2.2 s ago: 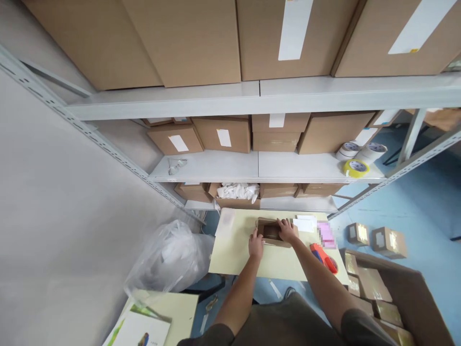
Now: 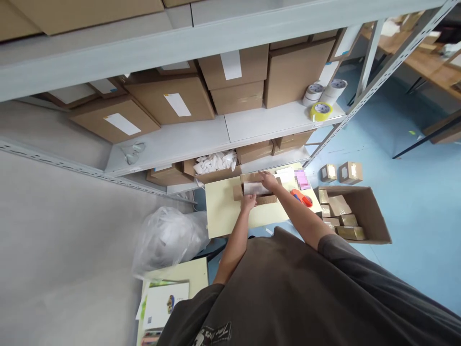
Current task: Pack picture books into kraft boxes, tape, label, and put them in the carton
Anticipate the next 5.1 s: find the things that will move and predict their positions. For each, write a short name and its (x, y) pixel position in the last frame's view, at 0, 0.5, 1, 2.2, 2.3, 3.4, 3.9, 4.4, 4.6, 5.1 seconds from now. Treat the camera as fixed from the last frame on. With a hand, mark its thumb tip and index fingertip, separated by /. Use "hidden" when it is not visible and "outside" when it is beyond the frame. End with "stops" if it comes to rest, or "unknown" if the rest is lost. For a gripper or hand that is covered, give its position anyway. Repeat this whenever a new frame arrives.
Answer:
small kraft box: (256, 188) (257, 187) (257, 186) (251, 193) (252, 193) (248, 193) (252, 195) (253, 196) stops
orange and blue tape dispenser: (301, 198) (301, 198) (301, 198) (301, 198) (301, 198) (301, 198) (300, 196) (280, 187) (262, 192) (257, 195)
left hand: (257, 194)/(257, 199) (240, 196)/(234, 190) (250, 205)/(248, 199) (241, 196)/(232, 181) (241, 196)/(235, 182) (237, 191)/(236, 190) (241, 195)/(239, 193) unknown

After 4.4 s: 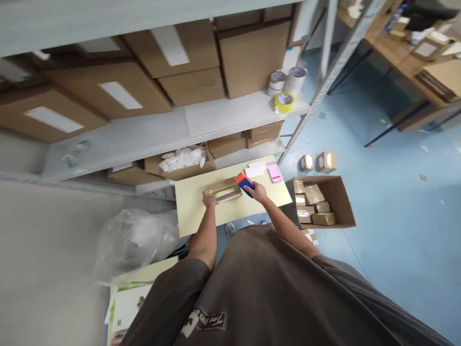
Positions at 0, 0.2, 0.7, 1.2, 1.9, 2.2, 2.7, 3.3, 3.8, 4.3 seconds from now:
small kraft box: (222, 193) (222, 194) (225, 194) (225, 194) (225, 194) (225, 194) (225, 194) (225, 194) (232, 193) hidden
orange and blue tape dispenser: (246, 184) (226, 190) (220, 194) (214, 195) (218, 191) (223, 189) (231, 187) (230, 189) (250, 186) (252, 186)
right hand: (245, 187)/(249, 188) (226, 192)/(232, 192) (219, 196)/(229, 195) (213, 198)/(222, 195) (217, 194)/(225, 191) (222, 192)/(231, 190) (228, 192)/(236, 189) (228, 193)/(236, 188) (246, 189)/(256, 186) (246, 187)/(259, 187)

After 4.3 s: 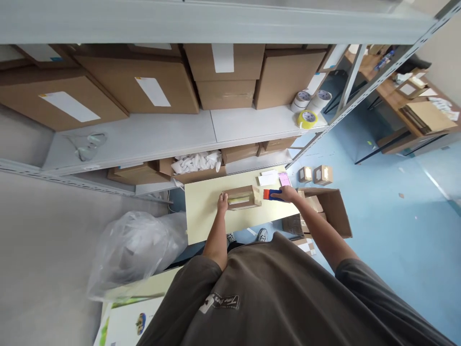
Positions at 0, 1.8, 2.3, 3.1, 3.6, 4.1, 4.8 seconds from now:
small kraft box: hidden (233, 199) (242, 199) (243, 194) (230, 199) (233, 198) (234, 196)
orange and blue tape dispenser: (274, 195) (239, 196) (247, 196) (268, 193) (237, 196) (266, 192) (277, 202)
right hand: (269, 196)/(278, 196) (236, 198)/(245, 195) (242, 198)/(252, 195) (264, 195)/(273, 197) (232, 199)/(242, 193) (262, 193)/(270, 189) (272, 205)/(272, 204)

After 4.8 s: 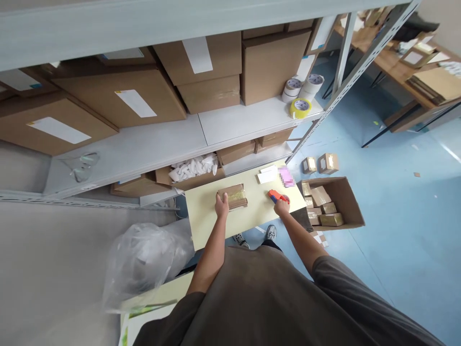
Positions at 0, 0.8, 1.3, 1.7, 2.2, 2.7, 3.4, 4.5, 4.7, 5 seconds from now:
small kraft box: (233, 198) (241, 190) (243, 193) stops
white adhesive label: hidden hidden hidden (263, 177) (263, 177) (258, 176) (241, 179) (222, 177) stops
strip of white labels: (267, 177) (267, 177) (267, 177) (267, 176) (266, 176) (263, 176) hidden (269, 187) stops
left hand: (224, 194)/(219, 192) (241, 204)/(231, 200) (238, 204)/(229, 196) (262, 178)/(258, 175) (260, 179)/(261, 180) (251, 175)/(249, 180) (235, 182)/(235, 187) (228, 186)/(226, 187) stops
right hand: (274, 202)/(275, 201) (250, 207)/(249, 199) (266, 194)/(267, 182) (271, 186)/(270, 176) (273, 186)/(268, 178) (268, 177)/(263, 171) unknown

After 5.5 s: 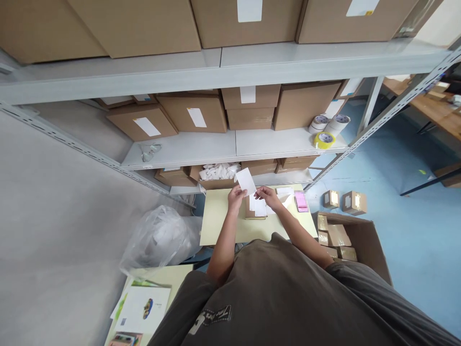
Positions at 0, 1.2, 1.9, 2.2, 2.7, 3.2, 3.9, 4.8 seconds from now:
white adhesive label: (246, 181) (259, 194) (268, 192) (240, 183) (205, 196) (190, 198) (252, 204) (256, 205)
white label backing paper: hidden hidden (278, 192) (282, 193) (224, 179) hidden hidden hidden
left hand: (248, 189)/(244, 187) (262, 194)/(261, 191) (259, 185)/(259, 187) (230, 182)/(231, 182) (199, 195)/(202, 195) (194, 202)/(198, 202) (248, 205)/(247, 212) (247, 211)/(244, 214)
right hand: (256, 191)/(257, 194) (261, 191)/(261, 194) (279, 197)/(282, 199) (284, 196)/(286, 193) (222, 181)/(228, 181) unknown

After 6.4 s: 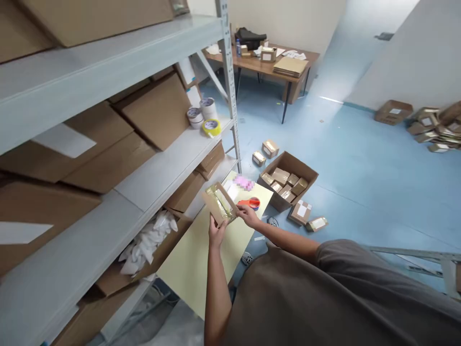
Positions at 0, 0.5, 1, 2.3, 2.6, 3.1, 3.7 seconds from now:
small kraft box: (220, 204) (285, 173) (288, 191) stops
orange and blue tape dispenser: (249, 204) (249, 204) (249, 204) (250, 204) (251, 203) (230, 221) (220, 215)
left hand: (227, 219)/(213, 210) (290, 172)/(286, 166) (286, 162)/(281, 156) (229, 220)/(224, 215) (233, 222)/(230, 218) (216, 231)/(216, 229) (204, 223)/(208, 224)
right hand: (236, 213)/(233, 208) (301, 176)/(299, 175) (311, 160)/(310, 158) (253, 206)/(252, 206) (251, 210)/(250, 207) (240, 225)/(235, 220) (227, 222)/(221, 214)

